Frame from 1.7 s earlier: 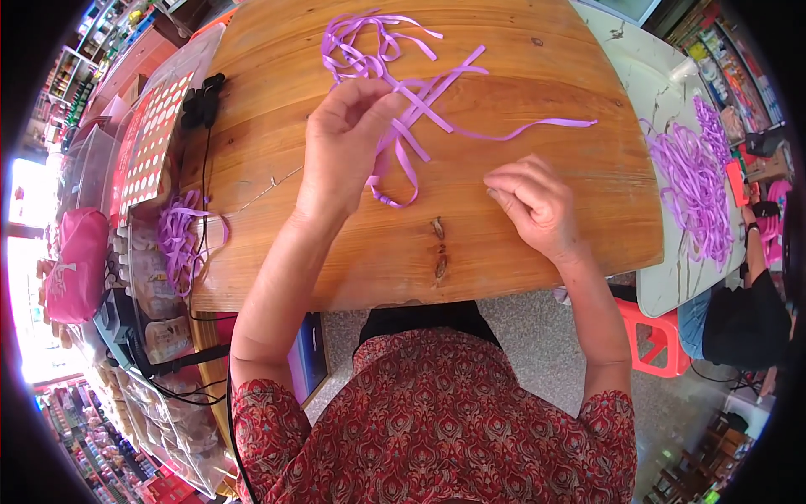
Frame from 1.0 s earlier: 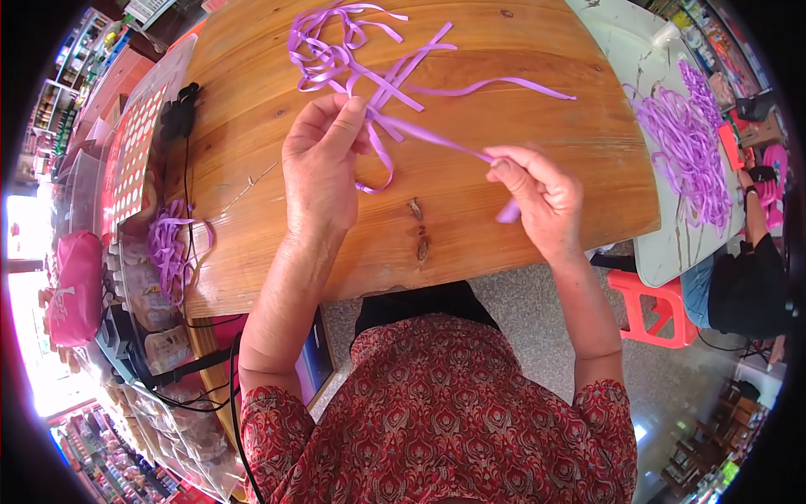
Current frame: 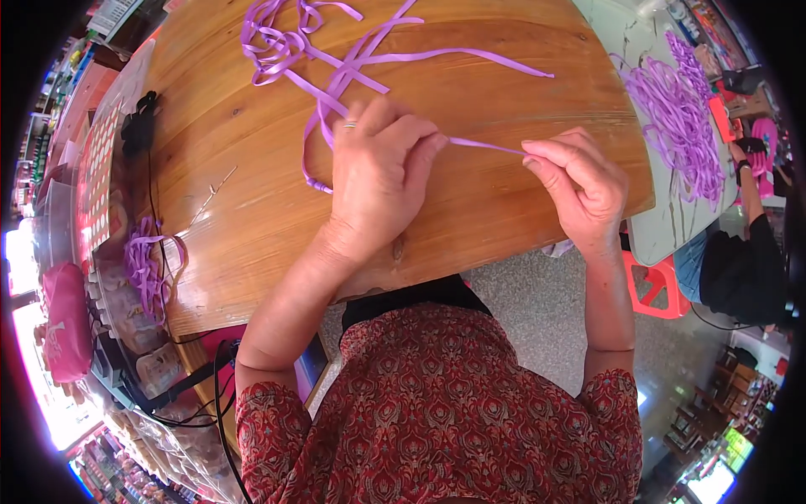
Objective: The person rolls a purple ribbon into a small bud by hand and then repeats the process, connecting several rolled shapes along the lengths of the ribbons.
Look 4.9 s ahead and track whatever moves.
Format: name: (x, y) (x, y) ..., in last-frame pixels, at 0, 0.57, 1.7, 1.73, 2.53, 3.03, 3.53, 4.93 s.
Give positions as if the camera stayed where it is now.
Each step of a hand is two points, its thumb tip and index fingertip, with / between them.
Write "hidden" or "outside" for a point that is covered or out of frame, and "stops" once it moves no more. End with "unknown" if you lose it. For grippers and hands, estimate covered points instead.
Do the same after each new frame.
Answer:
purple ribbon with knotted ends: (335, 88) (328, 111) (329, 110) (328, 110) (327, 109) (334, 105) (332, 109) (337, 113)
left hand: (435, 141)/(435, 125) (470, 164)/(474, 170) (461, 164)/(463, 167) (462, 166)/(462, 168) (467, 173)/(464, 167) (472, 169)/(479, 154) (467, 162)/(462, 153) (458, 159)/(454, 154)
right hand: (528, 162)/(531, 145) (515, 167)/(517, 146) (505, 173)/(503, 163) (507, 173)/(505, 165) (511, 203)/(499, 193) (501, 165)/(494, 125) (476, 171)/(475, 140) (477, 161)/(480, 148)

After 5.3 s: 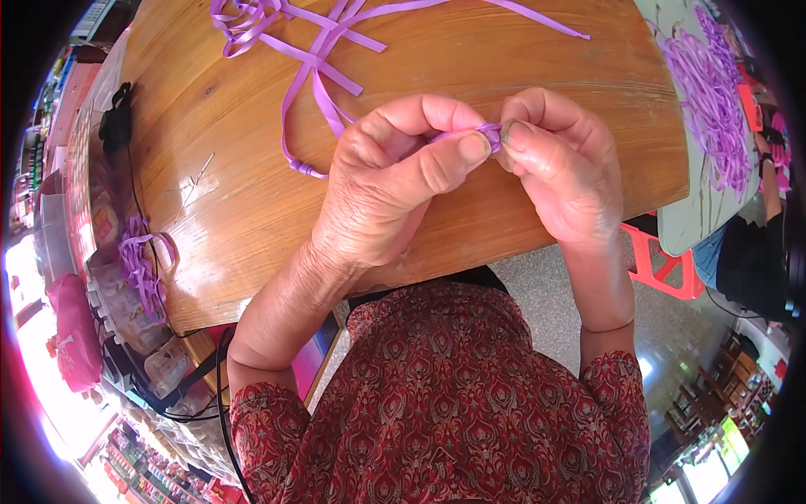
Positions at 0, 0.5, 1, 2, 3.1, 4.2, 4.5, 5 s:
purple ribbon with knotted ends: (316, 78) (332, 77) (332, 74) (337, 79) (345, 104) (409, 90) (453, 164) (543, 108)
left hand: (468, 146)/(474, 123) (468, 144)/(472, 122) (476, 150)/(479, 132) (492, 167)/(491, 148) (496, 187)/(500, 179) (494, 167)/(495, 153) (433, 175)/(442, 163) (221, 157)/(223, 149)
right hand: (512, 133)/(498, 127) (512, 129)/(514, 100) (505, 151)/(509, 133) (517, 150)/(531, 138) (535, 192)/(541, 171) (504, 183)/(502, 129) (571, 176)/(586, 150) (749, 184)/(747, 171)

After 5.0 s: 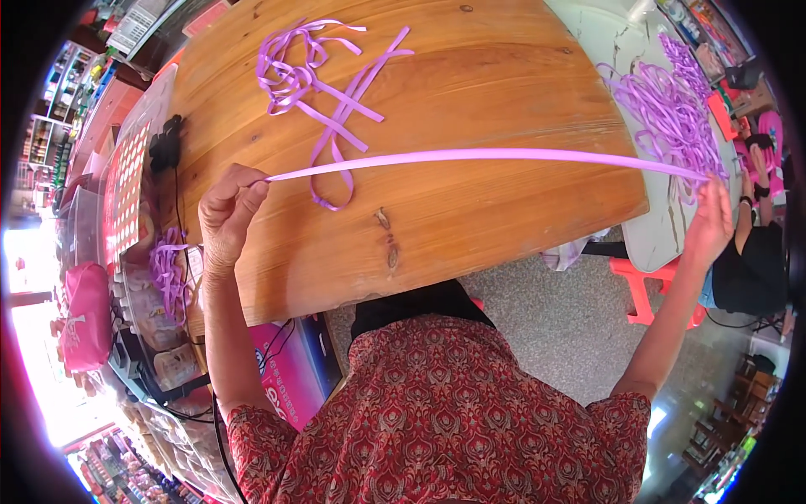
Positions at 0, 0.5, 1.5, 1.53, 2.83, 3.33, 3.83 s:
purple ribbon with knotted ends: (491, 154) (470, 143) (429, 202) (429, 203) (415, 224) (388, 212) (397, 230)
left hand: (263, 188)/(265, 182) (250, 171)/(258, 164) (379, 211)/(371, 153) (381, 215)/(370, 152) (404, 227)/(403, 225) (396, 215)/(399, 207) (382, 209)/(390, 199)
right hand: (713, 184)/(710, 172) (711, 190)/(706, 173) (426, 219)/(415, 145) (423, 224)/(407, 155) (419, 229)/(414, 205) (404, 220)/(399, 194) (436, 202)/(428, 153)

